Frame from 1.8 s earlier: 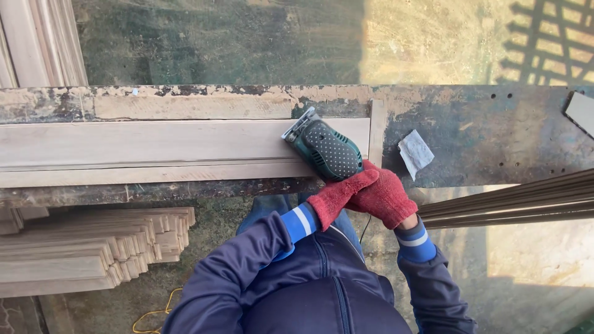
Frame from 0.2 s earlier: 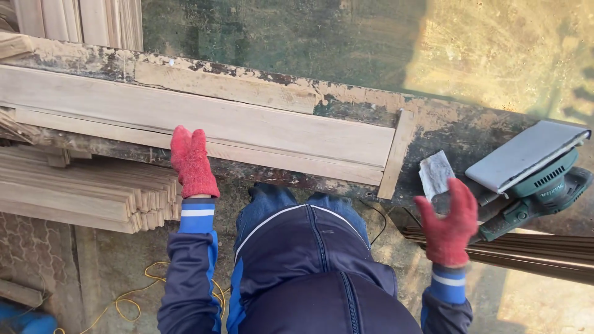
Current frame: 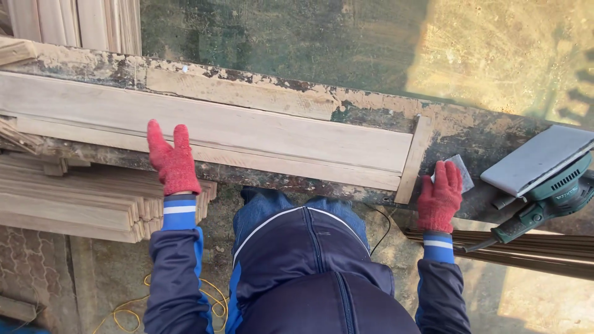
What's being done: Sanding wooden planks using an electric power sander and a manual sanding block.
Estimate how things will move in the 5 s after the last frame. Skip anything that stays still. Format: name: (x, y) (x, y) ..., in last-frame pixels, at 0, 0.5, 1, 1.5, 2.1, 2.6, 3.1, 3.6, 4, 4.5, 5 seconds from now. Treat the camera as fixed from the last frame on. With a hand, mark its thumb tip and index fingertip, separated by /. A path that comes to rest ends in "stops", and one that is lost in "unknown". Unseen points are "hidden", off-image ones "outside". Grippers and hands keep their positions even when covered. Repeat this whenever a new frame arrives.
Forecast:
folded blue-grey sandpaper pad: (456, 174) (276, 115) (241, 120) (278, 120) (333, 126) (240, 120) (198, 113) (215, 124) (324, 131) (388, 137) (376, 146)
left hand: (178, 120)/(151, 116) (148, 90)/(122, 61) (147, 90)/(121, 61) (147, 91)/(122, 62) (148, 92)/(123, 63) (146, 90)/(123, 62) (147, 89)/(119, 60) (146, 88)/(117, 59) (147, 91)/(121, 62) (148, 95)/(126, 68) (148, 96)/(128, 67)
right hand: (422, 178)/(440, 163) (262, 133)/(262, 109) (241, 137)/(245, 112) (274, 134)/(277, 116) (304, 138)/(318, 119) (233, 139)/(245, 114) (196, 139)/(197, 110) (207, 151)/(217, 122) (304, 145)/(323, 128) (359, 142)/(379, 132) (347, 154)/(373, 147)

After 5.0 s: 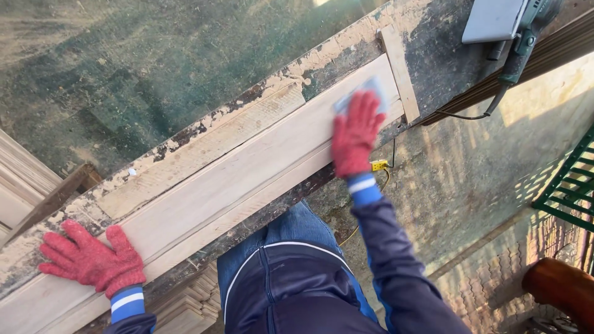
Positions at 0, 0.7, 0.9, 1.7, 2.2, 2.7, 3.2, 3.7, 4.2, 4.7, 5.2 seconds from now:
folded blue-grey sandpaper pad: (361, 99) (378, 102) (259, 179) (373, 80) (242, 171) outside (135, 252) outside outside outside outside
left hand: (117, 230)/(71, 224) (117, 230)/(72, 224) (116, 231)/(70, 225) (114, 230)/(67, 227) (105, 236)/(37, 244) outside outside outside outside outside outside
right hand: (336, 124)/(354, 100) (345, 127)/(367, 100) (252, 210)/(252, 175) (352, 99)/(366, 73) (242, 204)/(231, 178) outside (155, 272)/(132, 261) outside outside outside outside

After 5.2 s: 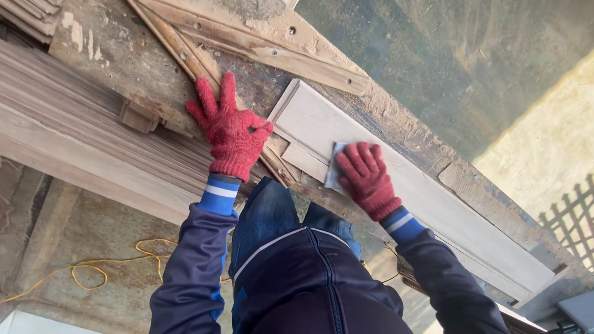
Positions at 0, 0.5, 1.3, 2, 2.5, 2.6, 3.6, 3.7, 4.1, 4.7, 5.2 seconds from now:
folded blue-grey sandpaper pad: (344, 166) (384, 168) (403, 179) (463, 223) (449, 207) (473, 227) (471, 221) (506, 250) (465, 216) (518, 259) (500, 257)
left hand: (275, 127)/(265, 114) (270, 125)/(264, 121) (268, 124)/(260, 124) (262, 121)/(256, 100) (373, 113)/(375, 83) (375, 114)/(377, 84) (376, 114)/(381, 86) (378, 115)/(385, 87) (423, 151)/(431, 125) (427, 156)/(439, 131) (424, 157)/(441, 134)
right hand: (334, 179)/(333, 151) (361, 180)/(379, 156) (379, 188)/(400, 167) (440, 223)/(466, 215) (426, 209)/(452, 199) (447, 222)/(472, 216) (452, 222)/(478, 213) (494, 248)/(508, 244) (447, 221)/(473, 211) (498, 259)/(520, 254) (484, 258)/(508, 253)

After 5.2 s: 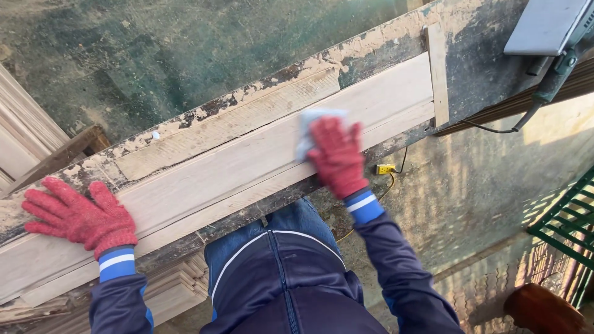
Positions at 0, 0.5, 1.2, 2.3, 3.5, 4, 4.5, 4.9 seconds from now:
folded blue-grey sandpaper pad: (321, 132) (356, 113) (398, 88) (308, 129) (170, 201) outside outside (21, 272)
left hand: (98, 184)/(46, 176) (99, 184)/(48, 176) (101, 182)/(53, 175) (104, 182)/(52, 176) outside outside outside outside
right hand: (311, 149)/(318, 122) (348, 132)/(358, 107) (376, 109)/(389, 91) (298, 147)/(301, 127) (181, 220)/(162, 200) (5, 306)/outside (16, 293)/outside (45, 284)/(6, 277)

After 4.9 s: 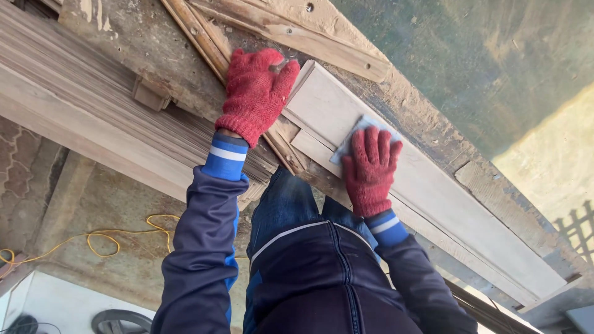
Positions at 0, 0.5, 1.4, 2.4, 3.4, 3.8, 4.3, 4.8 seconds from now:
folded blue-grey sandpaper pad: (363, 140) (359, 145) (396, 152) (466, 227) (491, 235) (470, 225) (495, 238) (529, 269)
left hand: (295, 71)/(280, 61) (293, 86)/(282, 88) (291, 97)/(288, 85) (428, 151)/(434, 126) (437, 159)/(442, 136) (438, 162)/(447, 138) (471, 196)/(497, 181) (475, 200)/(498, 182)
right hand: (341, 156)/(354, 130) (346, 162)/(354, 137) (373, 165)/(396, 142) (440, 236)/(477, 221) (485, 248)/(492, 231) (467, 238)/(481, 220) (496, 249)/(501, 236) (525, 277)/(531, 265)

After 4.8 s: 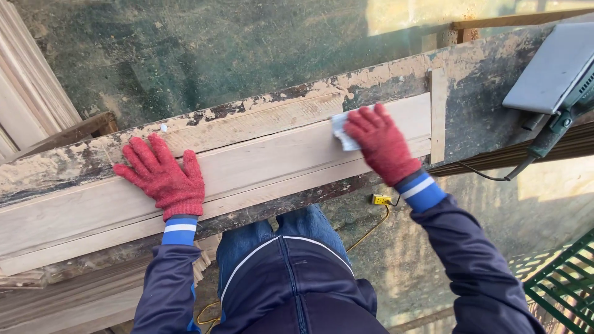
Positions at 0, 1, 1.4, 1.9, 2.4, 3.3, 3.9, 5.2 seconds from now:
folded blue-grey sandpaper pad: (352, 130) (292, 161) (209, 180) (182, 206) outside (32, 232) outside outside
long pale wooden plank: (178, 184) (178, 189) (140, 206) (39, 272) outside outside outside outside
left hand: (191, 151)/(151, 133) outside outside outside outside outside outside outside
right hand: (361, 138)/(345, 125) (288, 179)/(279, 164) (212, 198)/(200, 185) (185, 222)/(172, 203) outside (17, 241)/outside outside outside

